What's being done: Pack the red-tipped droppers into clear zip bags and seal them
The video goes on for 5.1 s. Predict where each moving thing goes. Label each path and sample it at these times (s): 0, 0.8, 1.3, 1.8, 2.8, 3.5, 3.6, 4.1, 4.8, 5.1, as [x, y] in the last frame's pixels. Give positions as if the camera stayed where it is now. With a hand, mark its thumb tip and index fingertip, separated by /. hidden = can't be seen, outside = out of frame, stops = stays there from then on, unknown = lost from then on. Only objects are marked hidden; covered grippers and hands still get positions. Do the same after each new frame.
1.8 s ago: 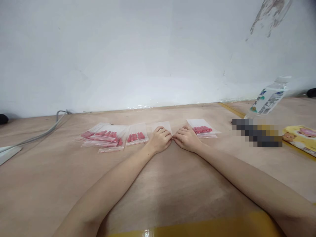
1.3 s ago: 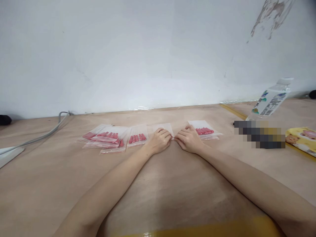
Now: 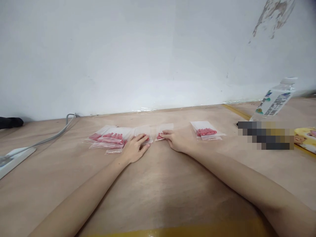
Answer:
clear zip bag of red droppers: [165, 132] [204, 129] stops
clear zip bag of red droppers: [142, 135] [162, 136] stops
left hand: [150, 145]/[150, 136] [169, 145]/[170, 137] [160, 146]/[166, 143] [160, 146]/[165, 141] [169, 141]/[171, 141] [169, 141]/[170, 142] [169, 140]/[170, 141] [168, 140]/[169, 141] [162, 141]/[163, 143] [162, 141]/[163, 144]
right hand: [167, 138]/[159, 136] [205, 136]/[201, 130] [174, 143]/[167, 141] [174, 140]/[172, 142] [172, 140]/[173, 141] stops

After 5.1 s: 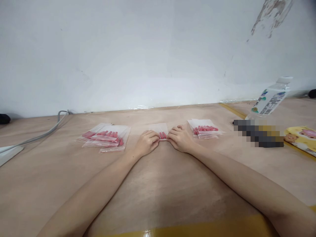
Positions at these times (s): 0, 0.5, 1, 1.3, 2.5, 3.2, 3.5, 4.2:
clear zip bag of red droppers: [158, 132] [158, 132] [159, 133] [159, 133] [193, 121] [198, 125] stops
clear zip bag of red droppers: [107, 133] [107, 133] [107, 133] [107, 133] [106, 134] [154, 134] stops
left hand: [159, 140]/[159, 142] [165, 139]/[165, 141] [160, 139]/[159, 141] [153, 140]/[152, 142] [117, 140]/[118, 134] [164, 145]/[163, 133] [156, 146]/[160, 139] [165, 140]/[166, 142]
right hand: [167, 138]/[168, 140] [166, 139]/[167, 140] [169, 138]/[170, 139] [169, 138]/[170, 139] [196, 121]/[193, 123] [170, 143]/[167, 139] [167, 139]/[166, 140] [167, 140]/[167, 141]

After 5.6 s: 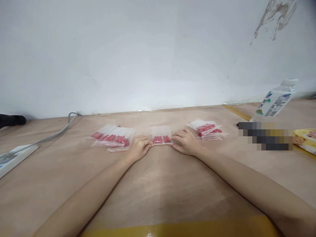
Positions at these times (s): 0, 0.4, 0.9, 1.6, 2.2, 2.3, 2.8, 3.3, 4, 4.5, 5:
clear zip bag of red droppers: [161, 136] [168, 130] [194, 130] [196, 129] [196, 129] [196, 129] [196, 129] [196, 129] [196, 129] [196, 129] hidden
clear zip bag of red droppers: [116, 137] [116, 137] [115, 137] [161, 136] [162, 135] [162, 135] [161, 135] [161, 136] [161, 136] [169, 127] [198, 127]
clear zip bag of red droppers: [123, 142] [123, 142] [123, 142] [123, 142] [123, 142] [123, 142] [123, 142] [123, 142] [123, 142] [122, 142] [150, 137]
left hand: [153, 143]/[152, 146] [147, 142]/[144, 133] [139, 140]/[129, 140] [164, 148]/[164, 136] [164, 147]/[166, 139] [167, 146]/[169, 142] [169, 143]/[170, 145] [160, 143]/[160, 145] [155, 146]/[155, 142] [131, 150]/[128, 141] [158, 148]/[157, 139]
right hand: [172, 143]/[171, 141] [178, 133]/[173, 133] [202, 135]/[203, 135] [171, 147]/[169, 141] [174, 141]/[174, 144] [173, 142]/[173, 144] [171, 142]/[173, 144] [174, 141]/[175, 143] [170, 145]/[166, 138] [180, 135]/[166, 131] [199, 135]/[194, 130]

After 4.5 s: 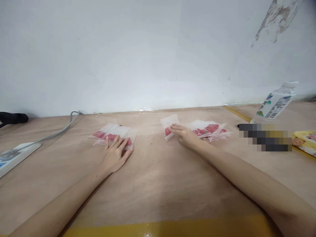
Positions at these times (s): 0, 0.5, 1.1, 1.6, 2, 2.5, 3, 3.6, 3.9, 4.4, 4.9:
clear zip bag of red droppers: [170, 126] [200, 127] stops
clear zip bag of red droppers: [124, 140] [152, 136] [160, 133] [161, 134] [160, 134] [161, 134] stops
left hand: [133, 149]/[130, 140] [159, 148]/[158, 138] [160, 147]/[164, 138] [161, 142]/[165, 138] [164, 144]/[166, 138] [168, 141]/[169, 141] [164, 143]/[165, 143] [165, 144]/[166, 143] [160, 144]/[162, 143] [153, 144]/[153, 145] [153, 146]/[155, 140]
right hand: [181, 135]/[168, 131] [200, 135]/[196, 130] [173, 140]/[173, 141] [171, 142]/[169, 140] [171, 141]/[169, 142] [172, 139]/[168, 141] [171, 142]/[168, 143] [168, 143]/[166, 144] [170, 143]/[168, 144] [173, 142]/[170, 144] [167, 143]/[160, 139]

